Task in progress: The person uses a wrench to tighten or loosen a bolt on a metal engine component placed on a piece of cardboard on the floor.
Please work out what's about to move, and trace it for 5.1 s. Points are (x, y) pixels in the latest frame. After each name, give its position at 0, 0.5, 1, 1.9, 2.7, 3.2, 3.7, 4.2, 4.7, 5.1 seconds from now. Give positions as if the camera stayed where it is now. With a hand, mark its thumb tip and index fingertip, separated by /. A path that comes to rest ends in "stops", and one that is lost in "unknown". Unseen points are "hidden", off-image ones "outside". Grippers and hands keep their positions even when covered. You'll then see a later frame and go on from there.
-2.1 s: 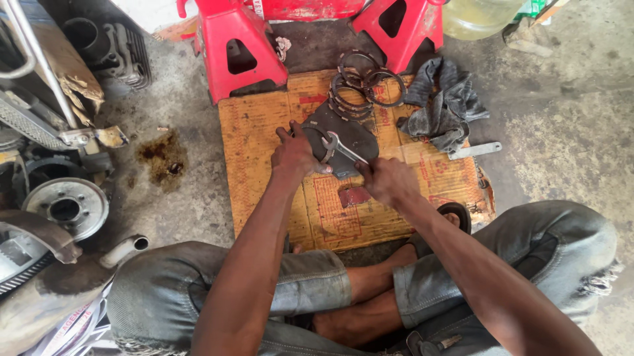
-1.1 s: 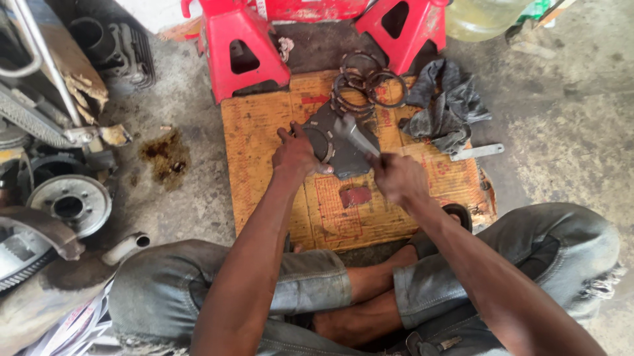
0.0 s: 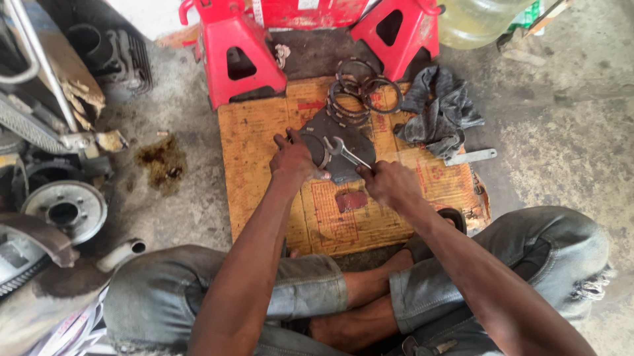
silver open-end wrench: (354, 158) (357, 150) (361, 139) (354, 157) (369, 140) (371, 139) (353, 166) (364, 142) (383, 135) (389, 131)
left hand: (329, 179)/(285, 127) (328, 180)/(285, 128) (327, 178)/(284, 127) (320, 181)/(302, 119) (331, 172)/(290, 121) stops
right hand: (357, 167)/(372, 183) (361, 164)/(373, 179) (366, 154)/(380, 175) (362, 168)/(368, 175) (376, 164)/(383, 177) (376, 164)/(371, 172) (365, 177)/(368, 188) (379, 161)/(378, 172) (385, 161)/(381, 167) (388, 159)/(385, 161)

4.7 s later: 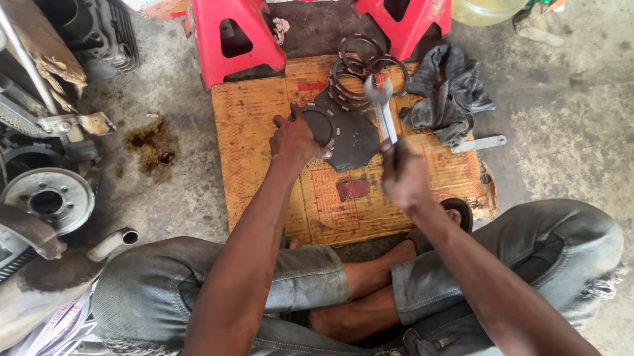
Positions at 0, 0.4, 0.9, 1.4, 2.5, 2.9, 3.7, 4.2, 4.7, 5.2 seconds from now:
silver open-end wrench: (386, 119) (394, 114) (356, 153) (370, 121) (362, 150) (364, 137) (362, 139) (372, 126) (355, 151) (365, 127)
right hand: (388, 146)/(384, 153) (391, 145)/(388, 146) (364, 166)/(370, 169) (383, 146)/(385, 158) (372, 163)/(381, 179) (376, 154)/(382, 168) (372, 158)/(380, 171) (379, 148)/(381, 162) (361, 161)/(372, 177) (378, 149)/(383, 166)

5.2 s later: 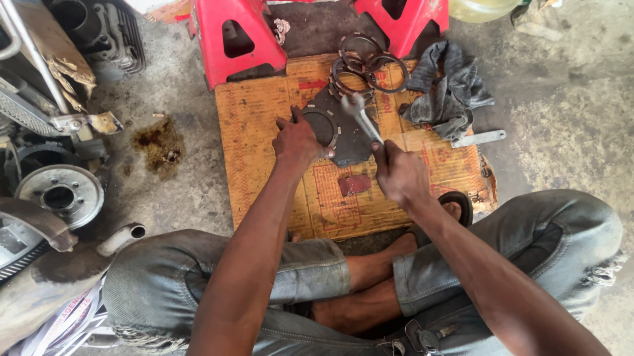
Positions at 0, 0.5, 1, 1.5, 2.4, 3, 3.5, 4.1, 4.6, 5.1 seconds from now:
silver open-end wrench: (367, 126) (357, 149) (365, 126) (356, 150) (356, 151) (364, 134) (360, 141) (356, 152) (370, 127) (391, 114)
right hand: (379, 147)/(384, 164) (363, 161)/(374, 173) (373, 147)/(379, 167) (362, 159)/(373, 174) (364, 160)/(374, 174) (369, 154)/(375, 171) (366, 157)/(376, 173) (366, 165)/(376, 175) (378, 149)/(384, 158) (392, 150)/(394, 163)

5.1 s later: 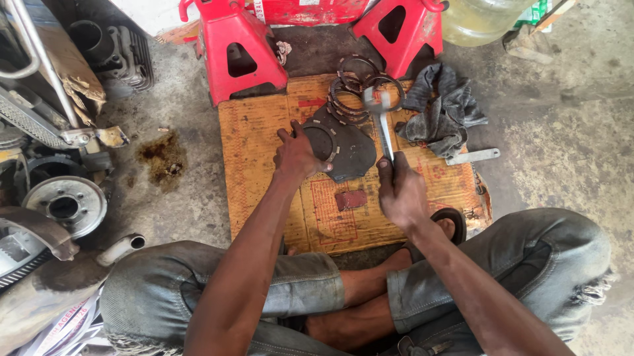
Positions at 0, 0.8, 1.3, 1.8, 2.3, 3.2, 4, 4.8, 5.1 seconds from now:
silver open-end wrench: (383, 131) (379, 128) (366, 148) (360, 156) (375, 136) (360, 162) (368, 141) (368, 143) (373, 135)
right hand: (385, 165)/(387, 177) (392, 159)/(386, 168) (371, 189)/(378, 193) (369, 172)/(378, 179) (380, 163)/(378, 174) (367, 176)/(373, 187) (376, 162)/(378, 179) (373, 162)/(371, 167) (379, 159)/(382, 176)

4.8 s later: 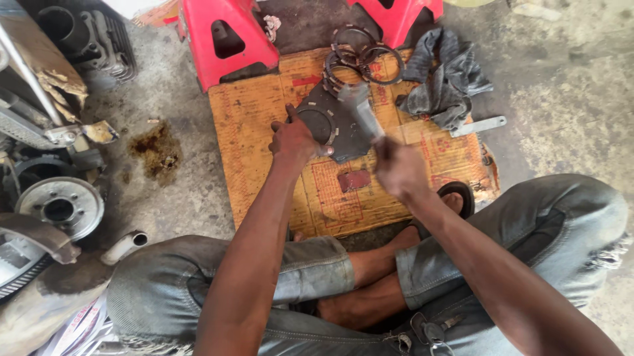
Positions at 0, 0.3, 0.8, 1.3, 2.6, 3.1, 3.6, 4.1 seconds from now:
silver open-end wrench: (369, 121) (374, 112) (354, 140) (366, 119) (369, 116) (360, 147) (360, 131) (378, 121)
right hand: (375, 141)/(373, 145) (381, 137)/(385, 154) (364, 155)/(374, 165) (374, 144)/(378, 158) (378, 141)/(381, 157) (364, 160)/(367, 161) (380, 151)/(376, 162) (383, 144)/(385, 158)

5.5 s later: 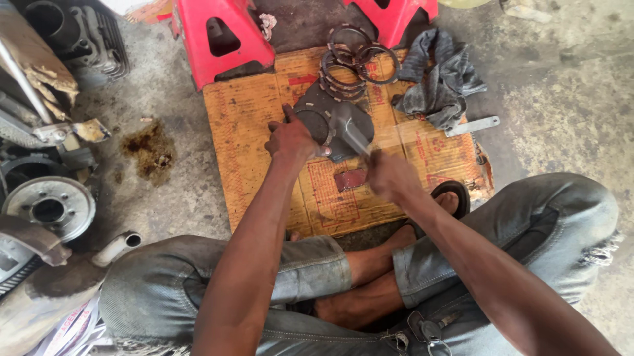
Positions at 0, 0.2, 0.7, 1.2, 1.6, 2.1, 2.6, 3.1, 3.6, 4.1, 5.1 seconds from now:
silver open-end wrench: (355, 138) (364, 120) (350, 146) (364, 120) (351, 144) (360, 117) (353, 146) (361, 122) (353, 144) (361, 128) (356, 142)
right hand: (365, 158)/(371, 162) (373, 142)/(375, 156) (361, 159)/(371, 171) (371, 140)/(375, 156) (358, 155)/(370, 167) (370, 138)/(376, 157) (358, 157)/(369, 170) (373, 142)/(374, 155) (361, 154)/(372, 166) (369, 149)/(377, 162) (364, 155)/(375, 168)

